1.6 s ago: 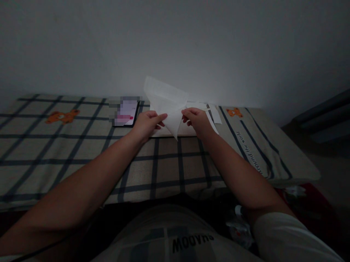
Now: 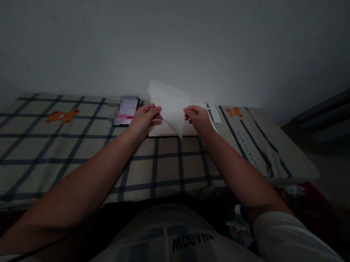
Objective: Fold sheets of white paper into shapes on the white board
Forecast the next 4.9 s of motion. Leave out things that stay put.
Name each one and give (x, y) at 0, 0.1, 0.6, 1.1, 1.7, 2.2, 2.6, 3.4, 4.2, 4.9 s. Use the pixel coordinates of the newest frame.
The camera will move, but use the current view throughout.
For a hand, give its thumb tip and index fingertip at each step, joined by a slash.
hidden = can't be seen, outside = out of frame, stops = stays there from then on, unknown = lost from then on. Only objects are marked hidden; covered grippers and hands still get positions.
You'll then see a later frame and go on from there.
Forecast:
folded white paper sheet: (172, 106) (172, 104) (170, 100) (169, 96) (165, 94) (166, 89) (168, 88) (173, 86) (168, 87) (169, 97)
left hand: (163, 110)/(159, 111) (168, 113)/(163, 117) (169, 115)/(161, 121) (169, 114)/(164, 119) (168, 114)/(164, 120) (173, 118)/(166, 123) (176, 120)/(170, 125) (174, 121)/(170, 122) (168, 115)/(162, 116) (165, 113)/(161, 114)
right hand: (183, 109)/(184, 114) (184, 108)/(184, 113) (181, 109)/(182, 114) (179, 111)/(180, 116) (175, 114)/(176, 119) (175, 113)/(177, 118) (173, 116)/(175, 119) (175, 112)/(179, 117) (172, 118)/(176, 122) (175, 113)/(180, 121)

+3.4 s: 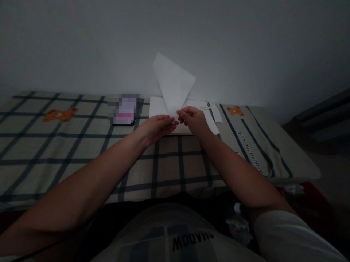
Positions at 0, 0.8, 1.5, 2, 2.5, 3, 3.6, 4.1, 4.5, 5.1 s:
folded white paper sheet: (174, 84) (169, 85) (170, 96) (168, 100) (172, 105) (172, 109) (171, 111) (172, 109) (174, 107) (175, 101)
left hand: (174, 120)/(171, 121) (169, 114)/(162, 115) (165, 111)/(161, 113) (157, 104)/(155, 109) (162, 110)/(159, 114) (157, 105)/(156, 111) (150, 101)/(150, 108) (151, 99)/(148, 106) (147, 92)/(149, 106) (157, 97)/(152, 103)
right hand: (176, 111)/(179, 116) (172, 117)/(176, 121) (176, 112)/(181, 120) (174, 115)/(180, 121) (183, 106)/(186, 115) (181, 109)/(185, 117) (182, 110)/(186, 118) (186, 105)/(192, 115) (186, 102)/(193, 112) (191, 97)/(190, 99)

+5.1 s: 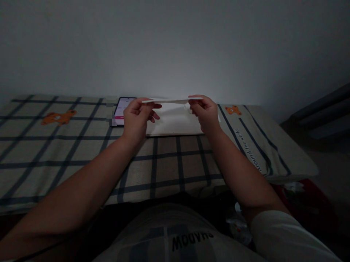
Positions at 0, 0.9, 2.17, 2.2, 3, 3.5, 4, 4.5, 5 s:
folded white paper sheet: (172, 102) (179, 105) (179, 92) (179, 92) (179, 100) (175, 96) (171, 101) (170, 105) (168, 106)
left hand: (154, 98)/(150, 104) (162, 114)/(162, 108) (159, 107)/(157, 114) (159, 107)/(157, 114) (169, 119)/(166, 110) (171, 118)/(165, 119) (171, 120)/(163, 121) (172, 121)/(164, 125) (172, 124)/(163, 125)
right hand: (188, 98)/(188, 99) (192, 109)/(191, 102) (187, 105)/(189, 110) (187, 104)/(190, 110) (190, 99)/(197, 98) (181, 102)/(183, 110) (177, 109)/(181, 114) (178, 110)/(180, 113) (180, 104)/(181, 113)

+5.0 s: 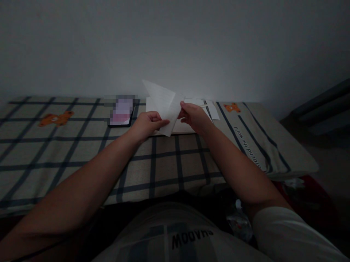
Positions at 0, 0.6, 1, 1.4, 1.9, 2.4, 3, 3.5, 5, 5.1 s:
folded white paper sheet: (166, 105) (166, 109) (166, 110) (164, 109) (165, 109) (164, 109) (166, 109) (167, 110) (164, 114) (164, 114)
left hand: (170, 123)/(161, 124) (169, 120)/(162, 123) (169, 121)/(162, 124) (168, 119)/(163, 122) (169, 120)/(163, 123) (170, 122)/(165, 123) (166, 115)/(164, 118) (165, 113)/(161, 122) (150, 104)/(147, 110) (150, 103)/(146, 110)
right hand: (178, 102)/(179, 111) (178, 104)/(179, 110) (177, 105)/(179, 112) (174, 107)/(177, 115) (173, 108)/(178, 115) (175, 107)/(177, 111) (177, 106)/(180, 107) (177, 106)/(180, 108) (175, 110)/(177, 111) (175, 110)/(177, 112)

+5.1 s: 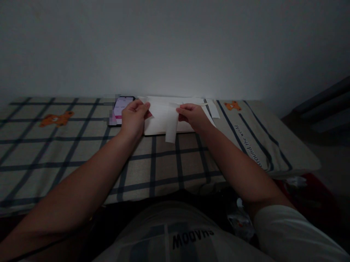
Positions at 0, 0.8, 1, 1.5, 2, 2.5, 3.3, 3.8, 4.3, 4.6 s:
folded white paper sheet: (164, 114) (163, 114) (163, 114) (166, 113) (165, 112) (171, 124) (165, 117) (165, 118) stops
left hand: (150, 102)/(145, 109) (144, 101)/(143, 102) (143, 101)/(143, 102) (154, 102)/(153, 111) (167, 117)/(164, 119) (148, 98)/(145, 96) (159, 108)/(156, 110) (160, 107)/(158, 113) stops
right hand: (175, 109)/(177, 111) (174, 111)/(176, 112) (174, 111)/(176, 113) (177, 108)/(179, 110) (175, 106)/(178, 111) (177, 115)/(182, 117) (178, 106)/(180, 108) stops

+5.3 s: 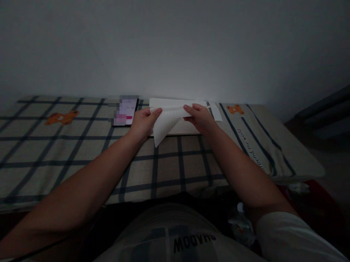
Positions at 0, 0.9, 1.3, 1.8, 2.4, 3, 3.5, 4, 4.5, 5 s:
folded white paper sheet: (167, 121) (166, 121) (168, 129) (168, 128) (167, 128) (165, 121) (165, 118) (165, 118) (165, 118) (166, 122)
left hand: (163, 110)/(161, 114) (160, 107)/(159, 115) (168, 117)/(160, 126) (165, 113)/(158, 124) (163, 112)/(155, 124) (157, 106)/(151, 119) (154, 102)/(148, 116) (153, 102)/(148, 116) (154, 101)/(147, 116) (158, 108)/(153, 119)
right hand: (182, 106)/(186, 111) (188, 105)/(188, 110) (176, 122)/(180, 127) (175, 120)/(178, 124) (176, 118)/(178, 123) (180, 113)/(186, 121) (184, 106)/(190, 117) (182, 110)/(187, 116) (184, 107)/(189, 115) (179, 117)/(182, 121)

